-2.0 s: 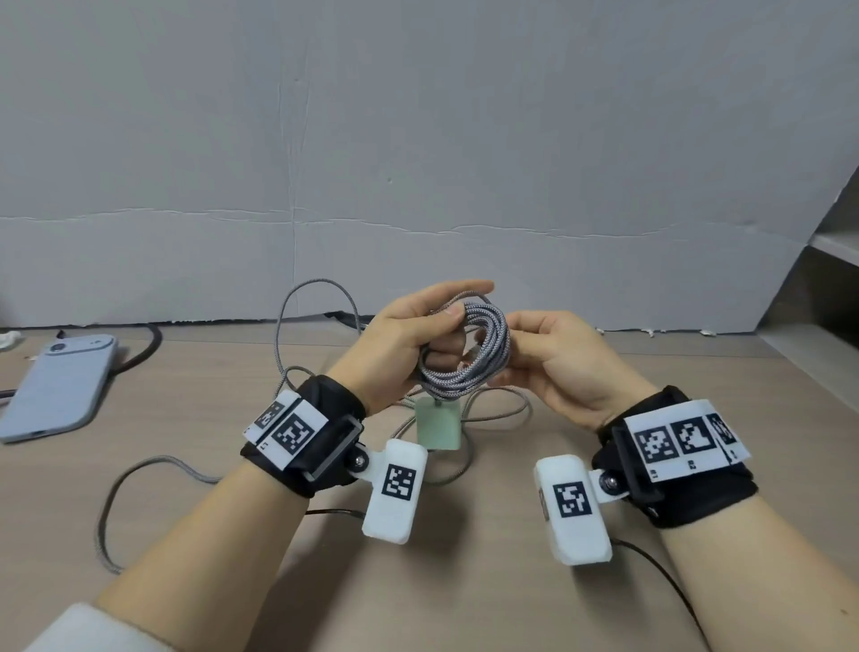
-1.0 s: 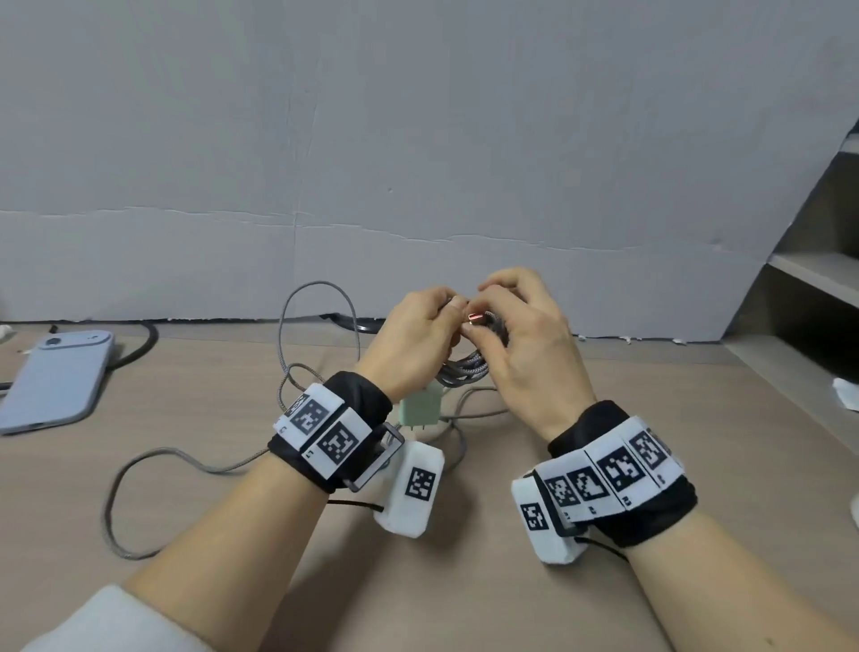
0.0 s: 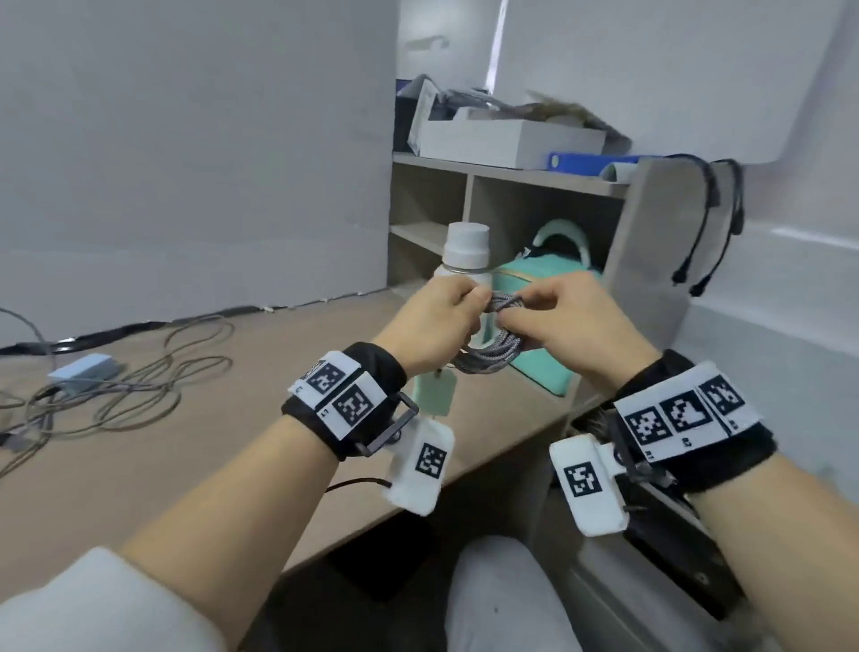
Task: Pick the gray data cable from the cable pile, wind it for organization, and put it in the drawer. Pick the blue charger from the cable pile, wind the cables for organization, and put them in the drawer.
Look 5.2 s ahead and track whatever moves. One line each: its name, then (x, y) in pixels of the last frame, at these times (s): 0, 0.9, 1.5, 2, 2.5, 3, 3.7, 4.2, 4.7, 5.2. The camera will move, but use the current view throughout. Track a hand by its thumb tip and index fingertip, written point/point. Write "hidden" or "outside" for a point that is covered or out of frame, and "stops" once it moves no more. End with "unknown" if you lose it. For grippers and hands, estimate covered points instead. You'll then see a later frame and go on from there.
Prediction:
gray braided cable with green plug: (489, 339) (677, 402) (644, 409) (647, 402) (663, 396) hidden hidden hidden hidden hidden
blue charger with gray cable: (85, 372) (85, 372) (85, 372) (85, 372) (85, 372) (85, 372) (80, 365) (44, 255) outside outside
left hand: (484, 285)/(481, 317) (654, 389)/(660, 400) (638, 405)/(634, 413) (646, 404)/(625, 416) (653, 390)/(657, 400) (426, 306)/(440, 317) (73, 352)/(57, 353) (52, 255)/(51, 266) outside outside/(23, 332)
right hand: (500, 318)/(496, 323) (689, 391)/(692, 391) (737, 478)/(672, 460) (699, 450)/(671, 448) (716, 426)/(690, 423) (483, 338)/(465, 335) (138, 384)/(115, 381) (151, 350)/(139, 358) (51, 224)/(49, 242) (44, 202)/(26, 199)

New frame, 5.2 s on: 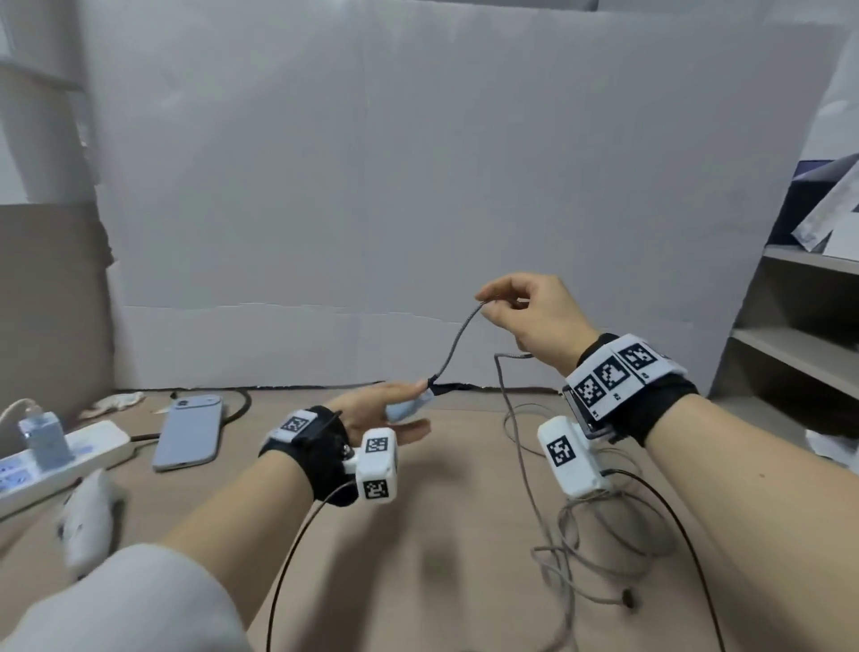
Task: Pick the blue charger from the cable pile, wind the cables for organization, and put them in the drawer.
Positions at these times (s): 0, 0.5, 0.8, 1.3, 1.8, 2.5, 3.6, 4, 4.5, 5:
blue charger with gray cable: (409, 405) (460, 456) (454, 427) (438, 445) (450, 414) (419, 446) (427, 428) (398, 440) (449, 403) (415, 439)
left hand: (430, 386)/(430, 398) (483, 397)/(480, 408) (442, 342)/(451, 349) (459, 384)/(476, 373) (469, 354)/(458, 330) (447, 411)/(468, 385) (447, 352)/(462, 358) (469, 402)/(450, 423) (445, 316)/(459, 327) (481, 386)/(454, 415)
right hand: (487, 305)/(478, 302) (483, 328)/(474, 317) (478, 402)/(484, 389) (475, 443)/(464, 440) (479, 439)/(459, 411) (490, 385)/(469, 370) (463, 442)/(452, 434) (509, 387)/(500, 387) (459, 420)/(443, 414) (480, 392)/(465, 365)

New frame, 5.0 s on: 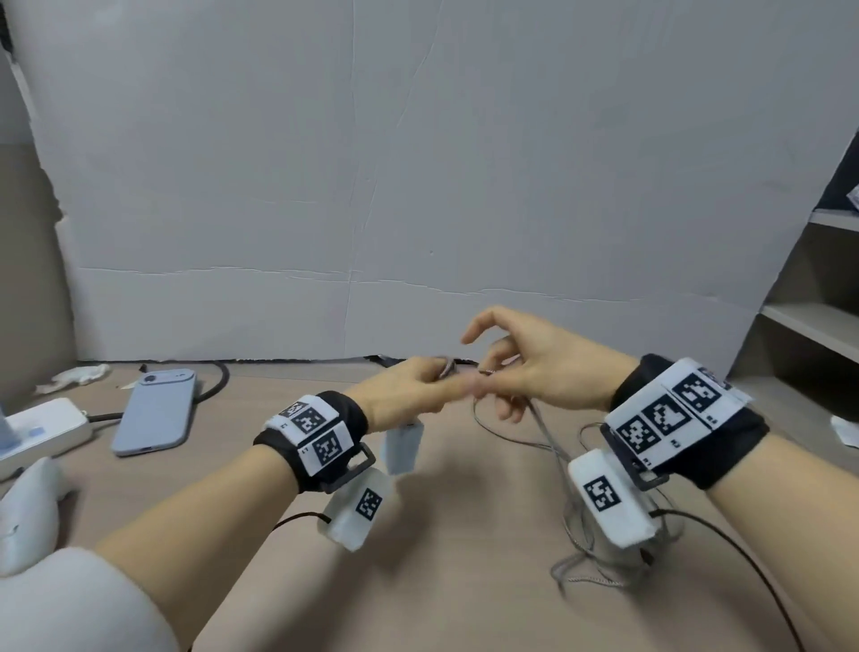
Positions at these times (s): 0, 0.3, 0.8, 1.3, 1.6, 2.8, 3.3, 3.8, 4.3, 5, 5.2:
blue charger with gray cable: (401, 446) (356, 414) (451, 394) (420, 445) (387, 417) (344, 401) (420, 441) (436, 382) (400, 382) (450, 398) (418, 389)
left hand: (484, 373)/(451, 403) (400, 316)/(397, 363) (446, 257)/(477, 289) (507, 368)/(488, 413) (430, 324)/(436, 370) (379, 298)/(379, 347) (452, 305)/(464, 358) (419, 247)/(440, 299) (413, 240)/(428, 287) (429, 247)/(493, 286) (414, 243)/(440, 291)
right hand: (482, 380)/(465, 348) (512, 362)/(506, 374) (470, 405)/(473, 424) (520, 359)/(505, 361) (533, 338)/(539, 352) (532, 375)/(560, 391) (530, 346)/(531, 367) (454, 406)/(476, 422) (461, 405)/(500, 428) (456, 367)/(443, 378) (453, 438)/(426, 421)

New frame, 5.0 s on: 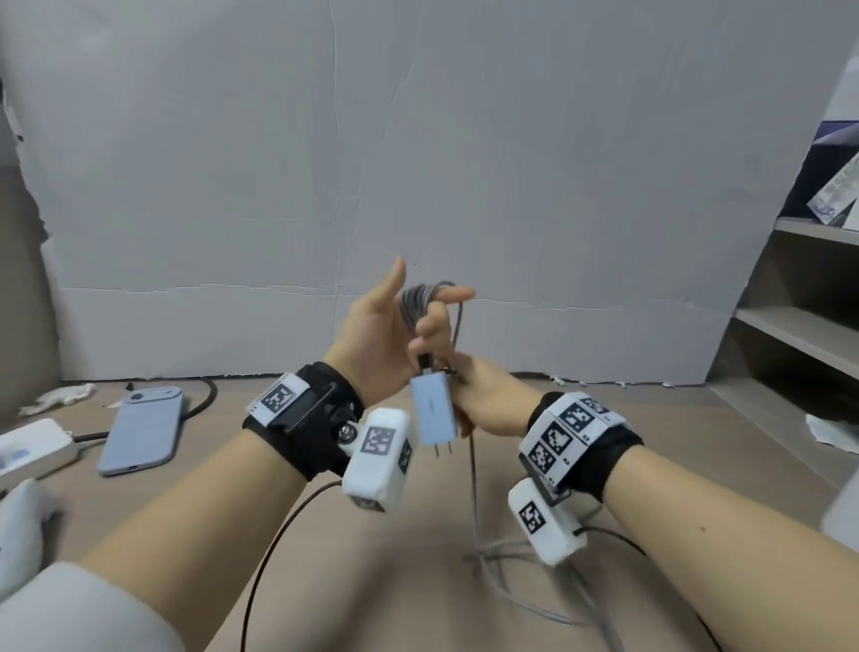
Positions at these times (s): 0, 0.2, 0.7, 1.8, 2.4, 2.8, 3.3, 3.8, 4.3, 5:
blue charger with gray cable: (434, 407) (402, 399) (409, 441) (379, 414) (373, 424) (383, 442) (416, 425) (384, 445) (411, 397) (399, 426)
left hand: (408, 262)/(472, 298) (395, 259)/(422, 303) (433, 298)/(465, 372) (371, 284)/(381, 331) (405, 297)/(425, 348) (451, 364)/(440, 402) (453, 316)/(464, 344) (453, 356)/(447, 411) (365, 291)/(388, 310) (442, 344)/(440, 390)
right hand: (439, 377)/(427, 388) (437, 447)/(411, 431) (462, 325)/(469, 348) (441, 374)/(441, 366) (439, 428)/(422, 439) (462, 371)/(463, 374) (444, 441)/(450, 432) (469, 371)/(487, 373) (462, 356)/(463, 376) (428, 417)/(428, 414)

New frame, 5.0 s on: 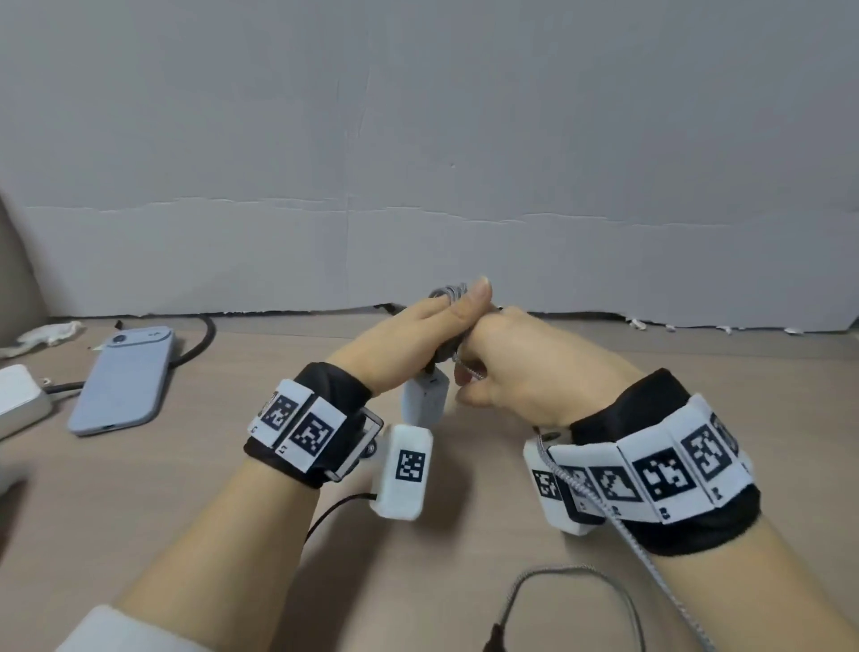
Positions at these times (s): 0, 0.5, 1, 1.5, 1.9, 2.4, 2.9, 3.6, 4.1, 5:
blue charger with gray cable: (424, 398) (323, 364) (425, 379) (379, 391) (391, 373) (437, 382) (403, 384) (443, 386) (723, 410) hidden
left hand: (492, 280)/(485, 345) (371, 255)/(381, 302) (408, 223)/(472, 251) (482, 326)/(458, 347) (390, 236)/(406, 288) (401, 212)/(463, 250) (454, 254)/(465, 348) (454, 237)/(469, 307) (745, 265)/(720, 330) unknown
right hand: (466, 384)/(467, 379) (520, 274)/(518, 293) (467, 361)/(452, 375) (477, 313)/(466, 302) (493, 338)/(470, 343) (461, 352)/(444, 354) (464, 346)/(424, 350) (504, 309)/(454, 297) (719, 339)/(665, 363) unknown

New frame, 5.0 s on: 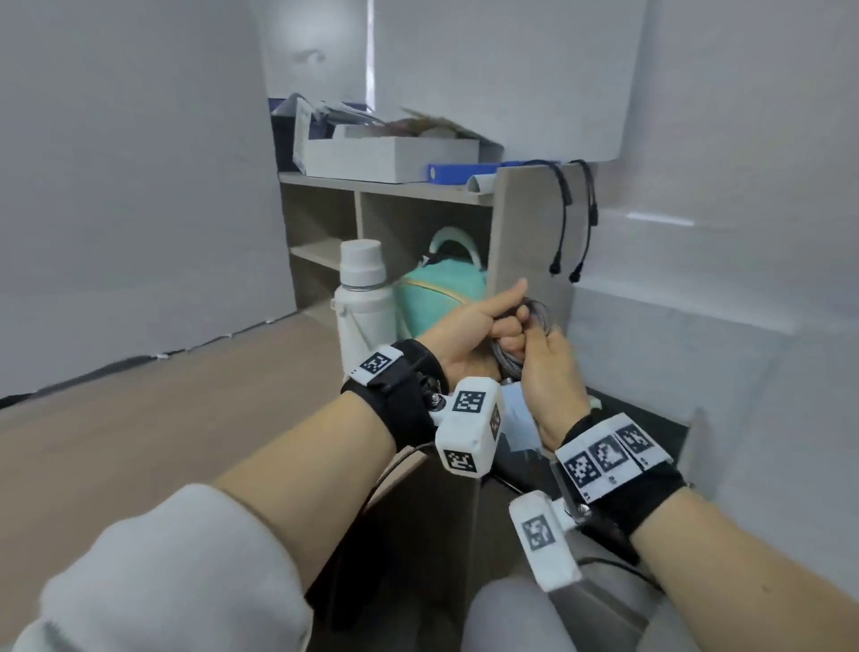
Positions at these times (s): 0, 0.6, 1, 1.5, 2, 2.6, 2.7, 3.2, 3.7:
blue charger with gray cable: (519, 411) (638, 401) (621, 419) (611, 441) (612, 450) (612, 452) (614, 450) (580, 429) hidden
wooden drawer: (591, 464) (591, 464) (591, 464) (591, 464) (591, 464) (591, 464) (599, 460) (564, 437) (526, 422)
left hand: (527, 287)/(522, 318) (625, 326)/(630, 336) (581, 374)/(581, 389) (570, 397)/(554, 397) (580, 414)/(573, 402) (585, 426)/(577, 403) (583, 419)/(578, 404) (533, 376)/(530, 384) (492, 324)/(500, 320)
right hand: (527, 310)/(504, 326) (633, 333)/(620, 348) (585, 371)/(590, 389) (581, 395)/(600, 402) (581, 411)/(586, 419) (679, 417)/(694, 430) (652, 416)/(674, 432) (617, 385)/(623, 397) (555, 353)/(545, 368)

